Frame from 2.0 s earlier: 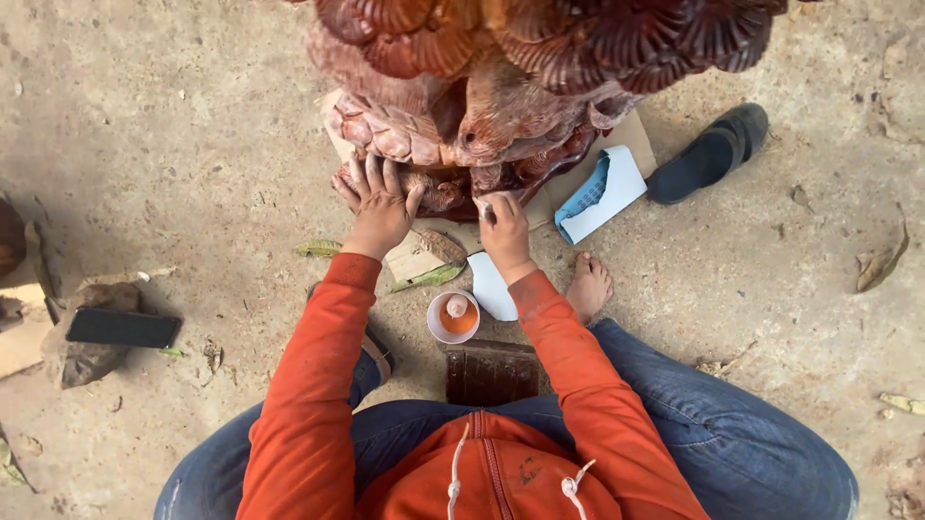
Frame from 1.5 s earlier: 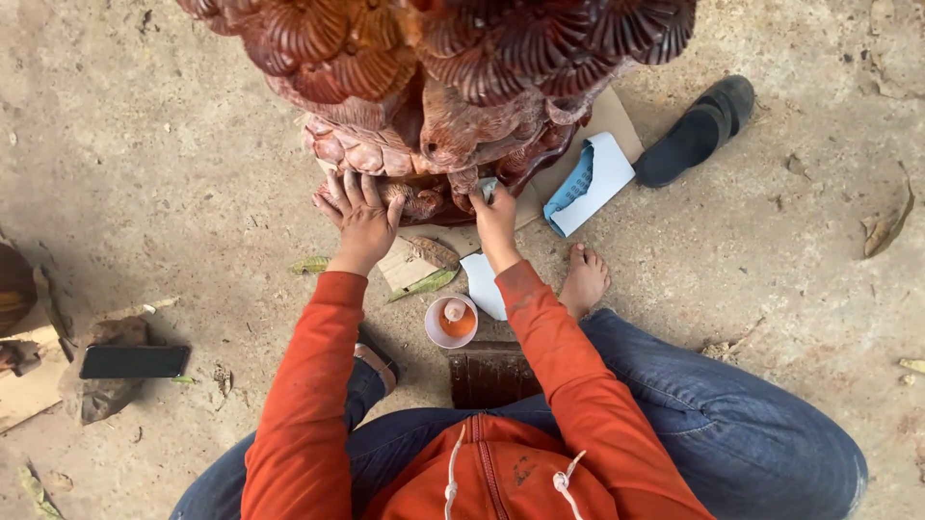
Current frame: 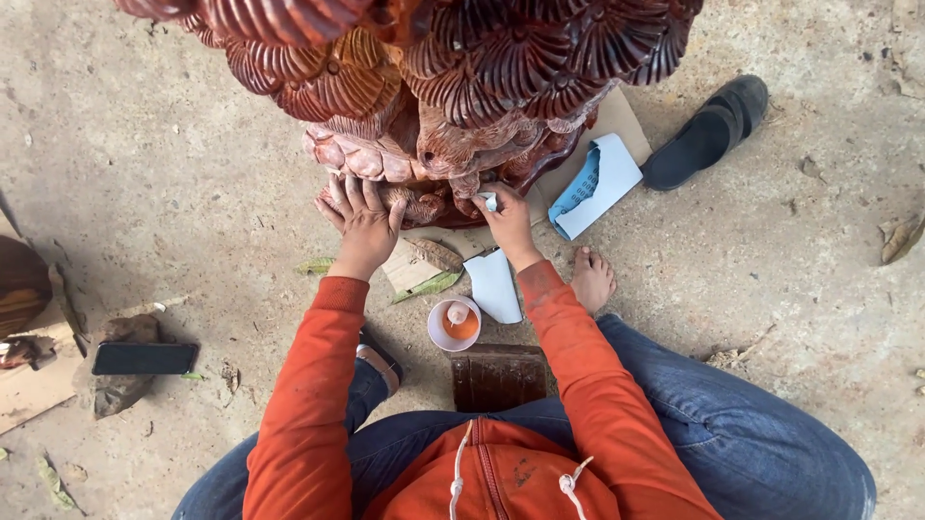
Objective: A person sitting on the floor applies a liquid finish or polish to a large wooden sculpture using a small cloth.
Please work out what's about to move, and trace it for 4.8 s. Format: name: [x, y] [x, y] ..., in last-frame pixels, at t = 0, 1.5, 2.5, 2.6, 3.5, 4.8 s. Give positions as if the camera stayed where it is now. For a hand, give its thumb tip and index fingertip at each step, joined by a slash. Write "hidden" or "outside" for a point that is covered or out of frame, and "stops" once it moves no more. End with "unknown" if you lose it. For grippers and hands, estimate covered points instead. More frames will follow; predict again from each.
small folded pale blue-white cloth or sandpaper: [490, 202] [488, 202] [492, 199] [488, 195] [491, 196] [491, 182]

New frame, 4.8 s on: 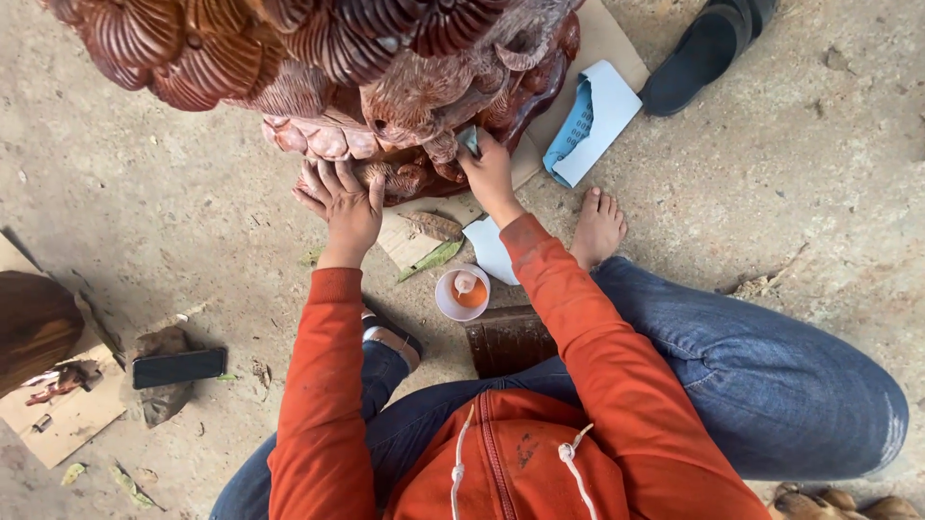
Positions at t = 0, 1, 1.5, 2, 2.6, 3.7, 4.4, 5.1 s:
small folded pale blue-white cloth or sandpaper: [468, 140] [483, 148] [470, 146] [464, 147] [468, 149] [460, 145] [461, 152] [474, 166]
right hand: [455, 143]/[460, 143] [481, 144]/[482, 143] [464, 146]/[465, 139] [472, 142]/[469, 140] [470, 150]/[471, 143] [464, 148]/[464, 133] [468, 155]/[461, 141] [481, 169]/[477, 159]

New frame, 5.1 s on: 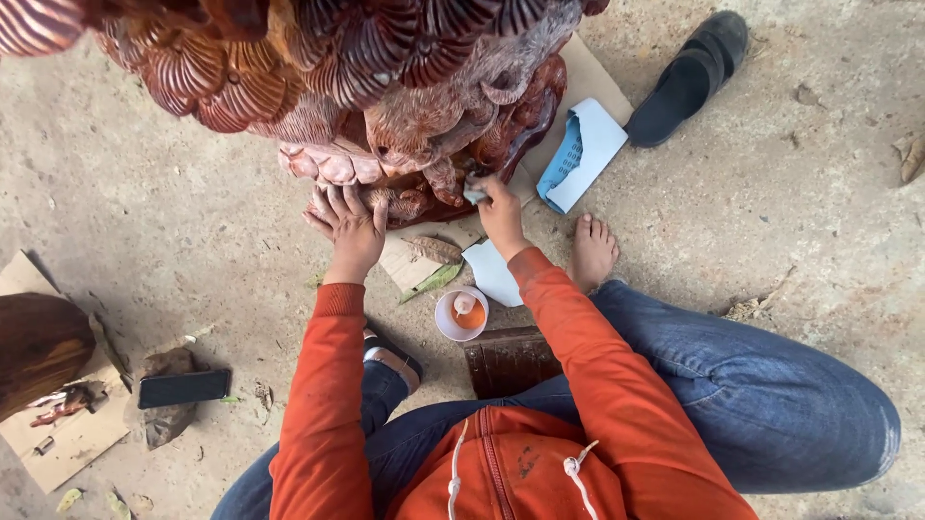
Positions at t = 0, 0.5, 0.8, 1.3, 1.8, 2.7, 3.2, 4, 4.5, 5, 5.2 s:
right hand: [482, 197]/[478, 187] [462, 211]/[472, 202] [470, 191]/[480, 182] [462, 195]/[465, 194] [463, 195]/[468, 198] [458, 200]/[465, 204] [457, 196]/[465, 200] [465, 207]/[475, 212] [466, 193]/[469, 192] stops

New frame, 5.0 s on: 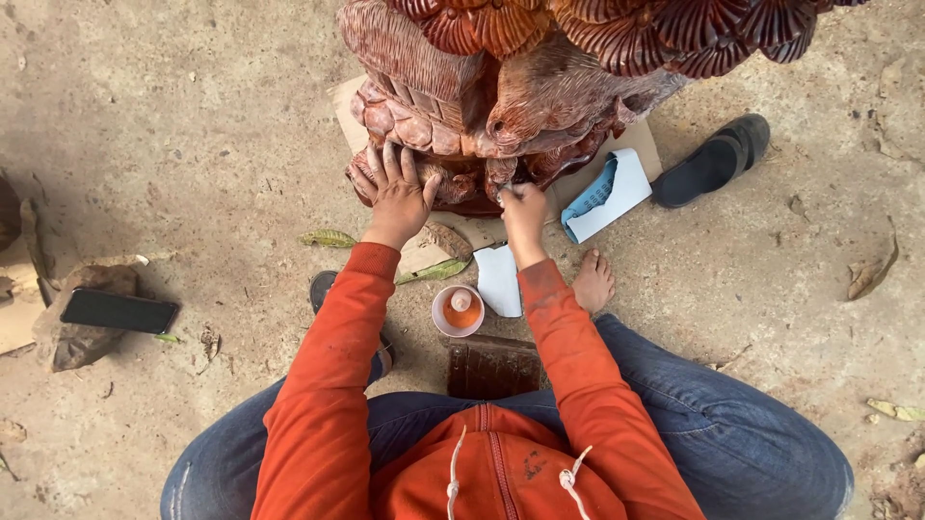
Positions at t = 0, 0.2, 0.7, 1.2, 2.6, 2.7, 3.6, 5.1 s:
small folded pale blue-white cloth or sandpaper: [507, 191] [510, 189] [482, 191] [489, 199] [475, 196] [477, 206] [515, 227] [490, 219]
right hand: [504, 192]/[505, 191] [505, 190]/[506, 191] [494, 191]/[491, 189] [498, 196]/[502, 202] [492, 197]/[497, 210] [491, 203]/[496, 216] [518, 224]/[510, 218] [489, 213]/[493, 214]

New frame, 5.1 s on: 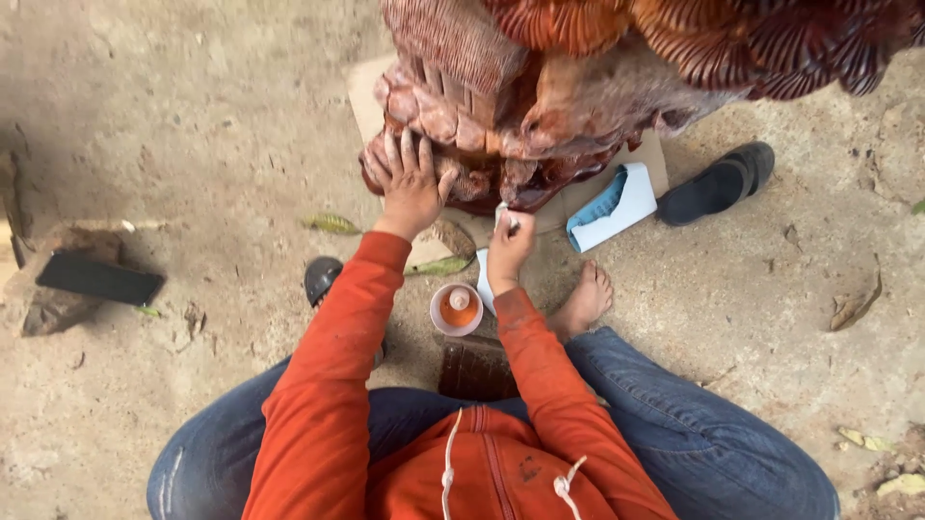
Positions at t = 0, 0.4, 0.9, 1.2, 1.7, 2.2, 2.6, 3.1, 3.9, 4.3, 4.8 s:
small folded pale blue-white cloth or sandpaper: [503, 214] [493, 207] [497, 183] [504, 170] [506, 196] [510, 199] [512, 194] [517, 196] [535, 192] stops
right hand: [502, 207]/[507, 209] [498, 203]/[504, 205] [498, 178]/[503, 196] [506, 168]/[512, 188] [504, 195]/[509, 214] [501, 197]/[517, 207] [500, 189]/[518, 195] [529, 185]/[531, 189] [534, 186]/[534, 186] [519, 184]/[521, 182] [525, 187]/[522, 186]

